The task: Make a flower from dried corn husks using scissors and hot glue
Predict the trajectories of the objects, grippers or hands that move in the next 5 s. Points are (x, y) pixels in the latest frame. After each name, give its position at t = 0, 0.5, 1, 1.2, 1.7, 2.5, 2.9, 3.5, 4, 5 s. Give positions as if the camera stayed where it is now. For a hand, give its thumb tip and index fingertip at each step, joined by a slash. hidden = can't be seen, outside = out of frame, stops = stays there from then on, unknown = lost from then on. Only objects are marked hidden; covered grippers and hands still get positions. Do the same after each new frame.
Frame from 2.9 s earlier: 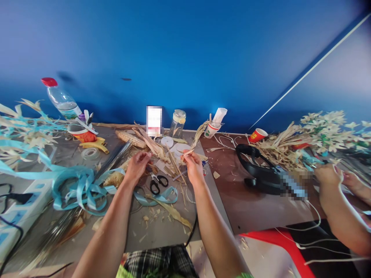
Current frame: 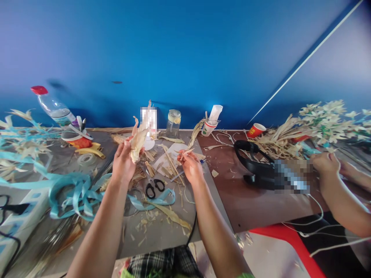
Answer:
bundle of dried corn husks: (139, 137) (138, 133) (160, 144) (163, 147) (128, 132) (123, 143) stops
small corn husk petal piece: (187, 152) (188, 152) (187, 158) (187, 161) (187, 168) hidden hidden (170, 165) (168, 177) (146, 149)
round white spool: (148, 143) (156, 135) (167, 154) (169, 154) (172, 155) (174, 156) (169, 156) (164, 157) (169, 157) (162, 158)
left hand: (128, 141)/(133, 138) (117, 140)/(134, 139) (144, 148)/(155, 148) (146, 150)/(158, 152) (114, 142)/(122, 137) (154, 156)/(155, 149) (172, 169)/(176, 166) (169, 168)/(170, 167) (171, 172)/(174, 171) (151, 157)/(150, 158)
right hand: (184, 154)/(184, 155) (187, 154)/(188, 155) (180, 161)/(182, 160) (174, 161)/(176, 161) (180, 157)/(183, 157) (179, 158)/(180, 157) (174, 159)/(175, 160) (170, 161)/(171, 162) (174, 159)/(176, 161) (178, 156)/(178, 158)

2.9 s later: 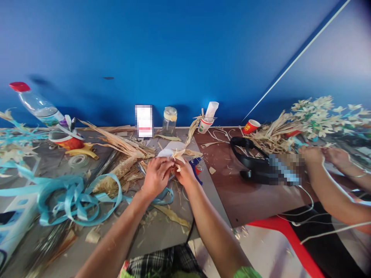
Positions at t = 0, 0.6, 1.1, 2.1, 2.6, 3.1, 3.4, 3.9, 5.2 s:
small corn husk petal piece: hidden (167, 164) (166, 177) (142, 149) (163, 152) (168, 156) (169, 156) (169, 156) (166, 157)
left hand: (170, 168)/(173, 165) (167, 167)/(168, 166) (169, 171)/(172, 170) (147, 156)/(147, 157) (160, 165)/(158, 162) (164, 166)/(164, 161) stops

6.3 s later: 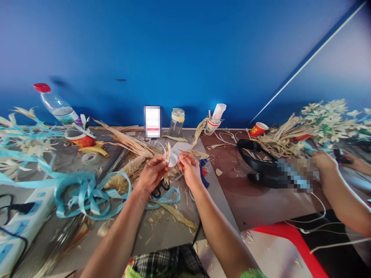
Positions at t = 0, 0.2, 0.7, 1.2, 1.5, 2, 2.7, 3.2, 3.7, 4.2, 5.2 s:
blue hot glue gun: (203, 170) (203, 170) (203, 170) (203, 170) (199, 166) (199, 166) (190, 159) (183, 167) stops
small corn husk petal piece: (168, 151) (162, 149) (153, 148) (154, 149) (153, 148) (152, 149) (149, 147) (153, 148) (157, 148) stops
left hand: (168, 163)/(166, 159) (162, 160)/(159, 156) (154, 157)/(151, 155) (155, 159)/(153, 156) (154, 159)/(152, 157) (153, 159)/(152, 156) (150, 157)/(149, 155) (154, 157)/(153, 154) (158, 158)/(156, 155) stops
right hand: (180, 156)/(180, 157) (175, 159)/(174, 162) (171, 163)/(170, 161) (198, 167)/(197, 169) (195, 174)/(202, 165) (197, 176)/(201, 175) (177, 165)/(175, 162) (173, 170)/(169, 169) (174, 167)/(173, 172) stops

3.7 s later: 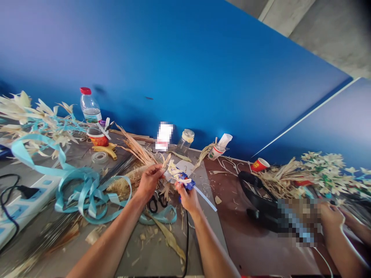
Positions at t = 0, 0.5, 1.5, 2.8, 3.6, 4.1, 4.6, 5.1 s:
blue hot glue gun: (187, 183) (185, 182) (185, 183) (186, 183) (190, 184) (194, 175) (198, 191) (200, 191)
right hand: (178, 184)/(176, 189) (177, 184)/(178, 190) (176, 185)/(176, 190) (177, 184)/(177, 190) (183, 185)/(179, 184) (190, 178)/(194, 177) (199, 185)/(200, 181) (173, 172)/(171, 171)

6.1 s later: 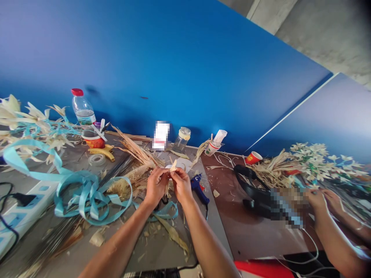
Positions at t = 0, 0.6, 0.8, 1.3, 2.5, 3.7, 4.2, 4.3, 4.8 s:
small corn husk petal piece: (173, 166) (175, 166) (176, 166) (170, 168) (173, 173) (173, 175) (173, 177) (173, 177) (172, 171)

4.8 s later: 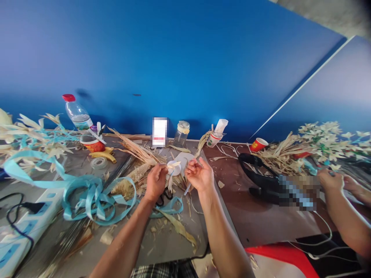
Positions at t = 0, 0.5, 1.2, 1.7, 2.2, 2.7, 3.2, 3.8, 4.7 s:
small corn husk petal piece: (173, 167) (175, 171) (178, 169) (180, 168) (180, 171) (178, 173) (177, 174) (175, 166) (158, 154)
left hand: (166, 169)/(168, 170) (169, 171)/(171, 171) (174, 172)/(178, 170) (176, 174)/(178, 168) (177, 174)/(175, 181) (176, 175)/(174, 182) (176, 175)/(174, 183) (172, 170)/(172, 176) (158, 162)/(161, 162)
right hand: (198, 157)/(196, 162) (183, 163)/(179, 163) (186, 161)/(184, 164) (186, 161)/(184, 164) (183, 162)/(180, 166) (184, 163)/(182, 168) (181, 165)/(181, 168) (179, 166)/(178, 169) (179, 167)/(179, 176)

